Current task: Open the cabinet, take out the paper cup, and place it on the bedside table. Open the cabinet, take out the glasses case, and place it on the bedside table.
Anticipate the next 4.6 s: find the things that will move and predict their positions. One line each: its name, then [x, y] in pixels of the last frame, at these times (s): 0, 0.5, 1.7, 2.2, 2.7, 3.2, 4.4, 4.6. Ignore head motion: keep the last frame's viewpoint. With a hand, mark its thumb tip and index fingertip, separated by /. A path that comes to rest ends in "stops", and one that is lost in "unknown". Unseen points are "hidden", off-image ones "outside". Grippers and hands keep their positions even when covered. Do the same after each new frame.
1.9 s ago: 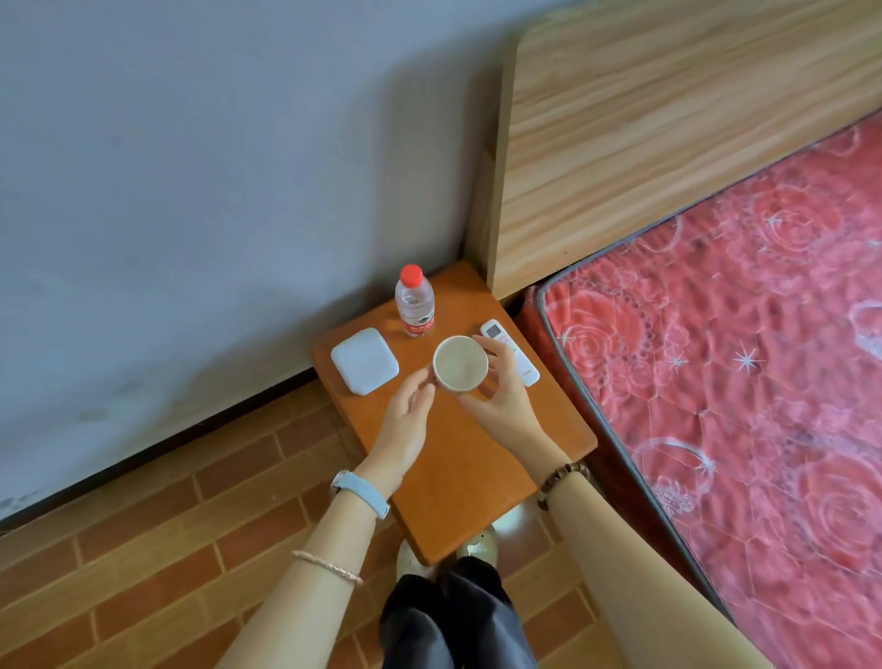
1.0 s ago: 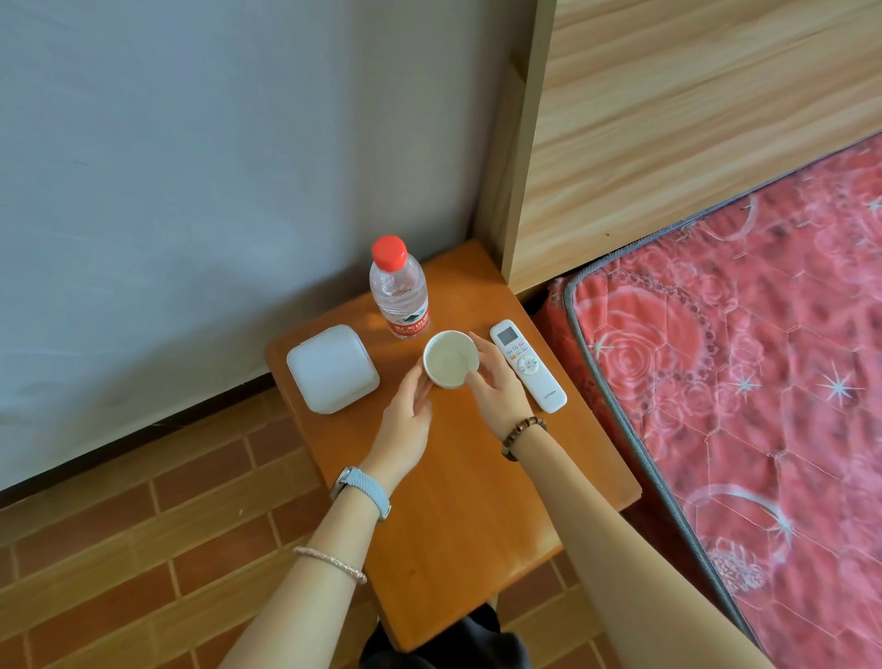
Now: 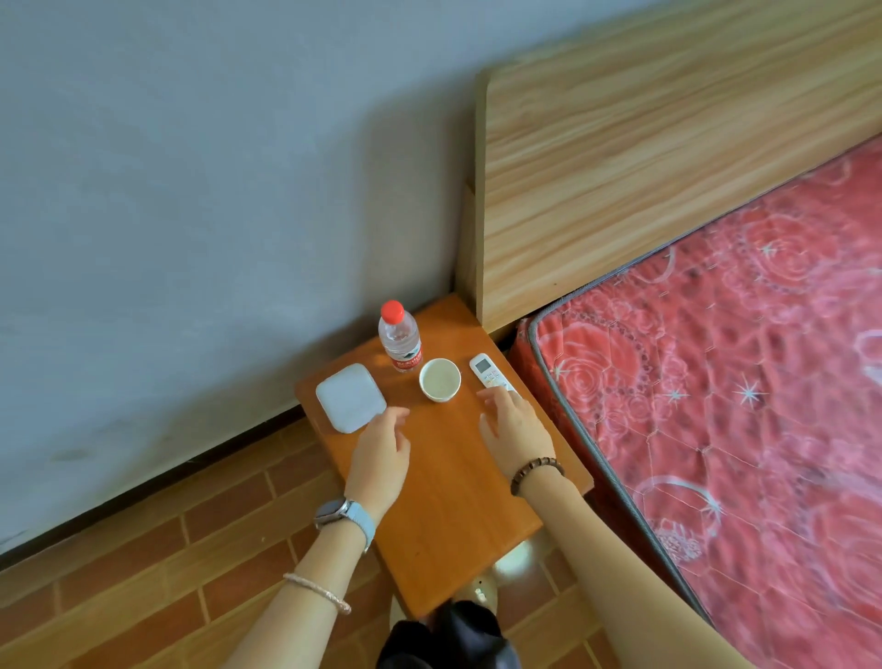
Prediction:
left hand: [406, 431]/[409, 407] [391, 502]/[401, 456] outside unknown
right hand: [486, 410]/[482, 391] [535, 502]/[532, 462] unknown

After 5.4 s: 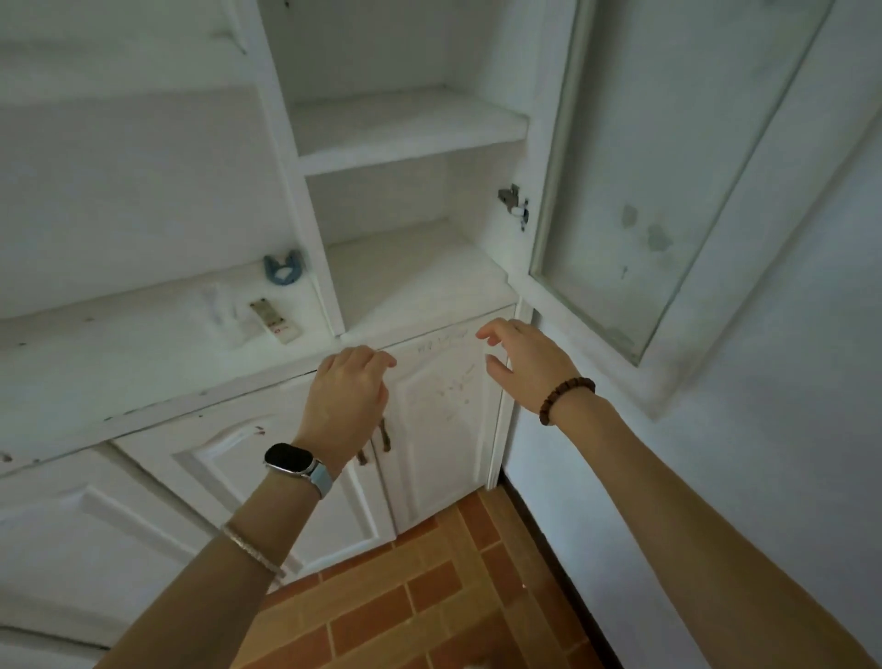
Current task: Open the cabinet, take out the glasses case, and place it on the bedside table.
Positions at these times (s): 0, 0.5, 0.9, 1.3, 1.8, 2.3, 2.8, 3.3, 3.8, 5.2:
green cloud-shaped eye mask with black strap: hidden outside outside outside outside outside outside outside [254, 261] hidden
left hand: [368, 382]/[388, 365] [347, 209]/[365, 194] [337, 32]/[356, 16] outside outside outside outside outside [160, 319]/[155, 301] unknown
right hand: [490, 353]/[480, 333] [465, 175]/[454, 159] outside outside outside outside outside outside [337, 228]/[319, 221] unknown

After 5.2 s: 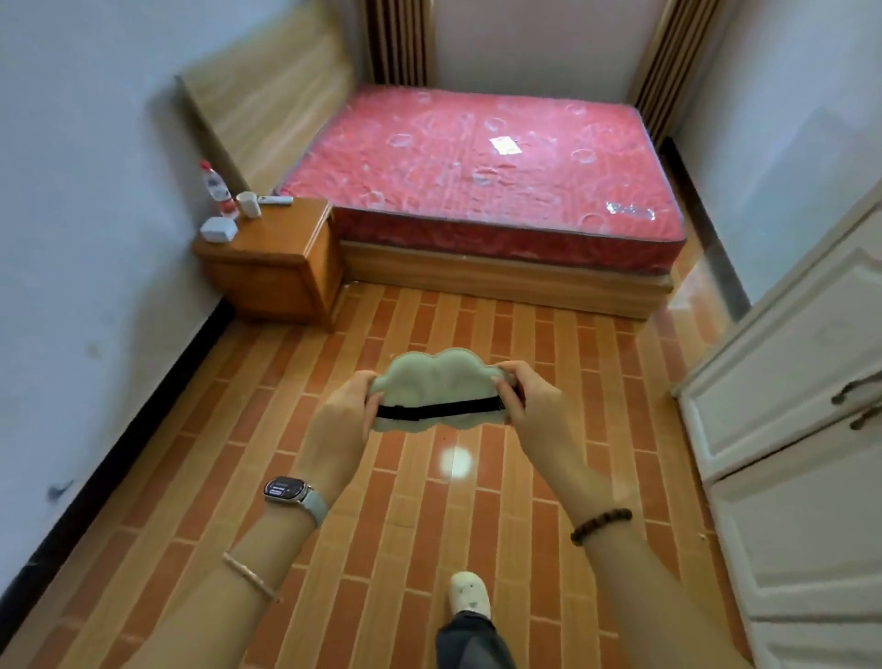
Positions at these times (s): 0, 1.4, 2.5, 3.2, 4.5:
green cloud-shaped eye mask with black strap: [438, 390] [276, 155] [248, 98] [241, 149] [247, 196]
left hand: [377, 393]/[382, 384] [252, 183]/[250, 183] [236, 131]/[234, 134] [242, 176]/[231, 172] [247, 219]/[238, 218]
right hand: [497, 378]/[490, 375] [318, 162]/[313, 160] [276, 101]/[273, 103] [262, 161]/[258, 154] [269, 196]/[265, 195]

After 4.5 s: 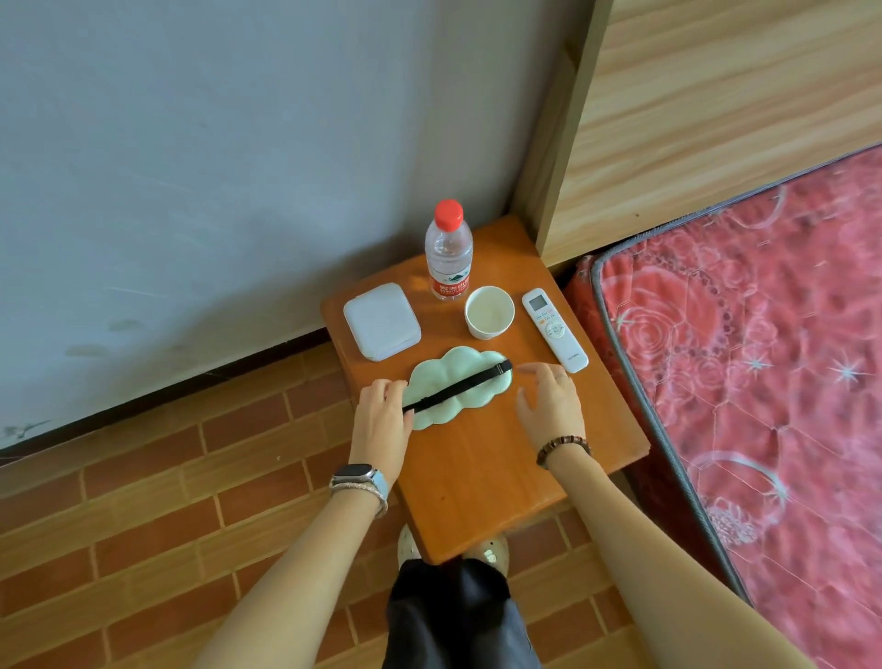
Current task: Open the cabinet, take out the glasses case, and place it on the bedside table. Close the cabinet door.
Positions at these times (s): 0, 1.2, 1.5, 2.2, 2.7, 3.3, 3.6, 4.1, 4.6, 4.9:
green cloud-shaped eye mask with black strap: [456, 386] outside outside hidden hidden hidden hidden hidden hidden hidden
left hand: [414, 412]/[407, 384] [526, 460]/[563, 444] outside unknown
right hand: [520, 387]/[520, 367] outside outside unknown

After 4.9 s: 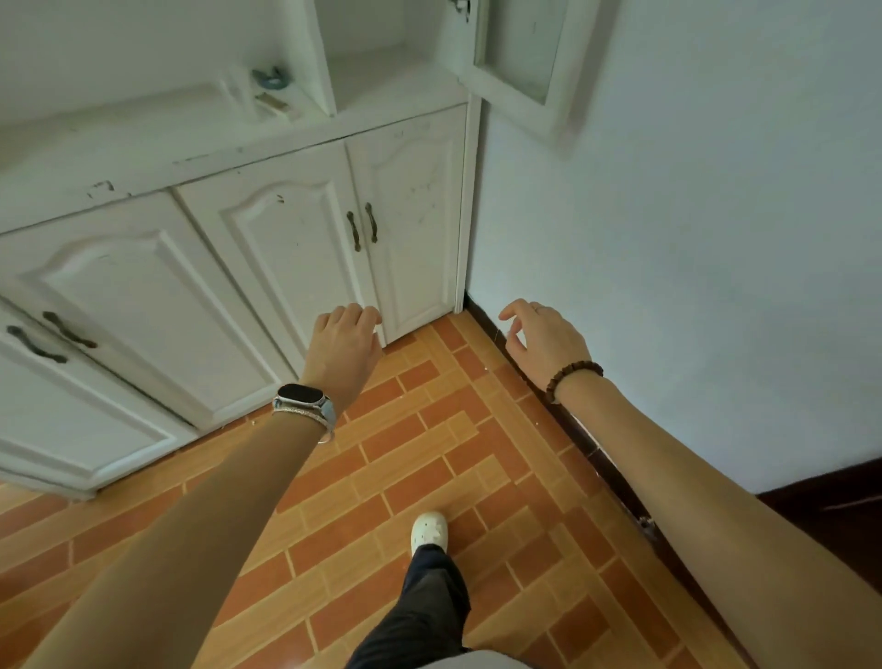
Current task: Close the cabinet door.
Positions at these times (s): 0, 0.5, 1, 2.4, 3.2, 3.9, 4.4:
white cabinet door with glass panel: [526, 52] [526, 52] [526, 52] outside outside outside outside
left hand: [369, 334]/[372, 322] [392, 210]/[397, 202] [435, 123]/[442, 111] outside outside outside outside
right hand: [514, 328]/[505, 314] [521, 203]/[516, 190] [551, 104]/[545, 91] outside outside outside outside

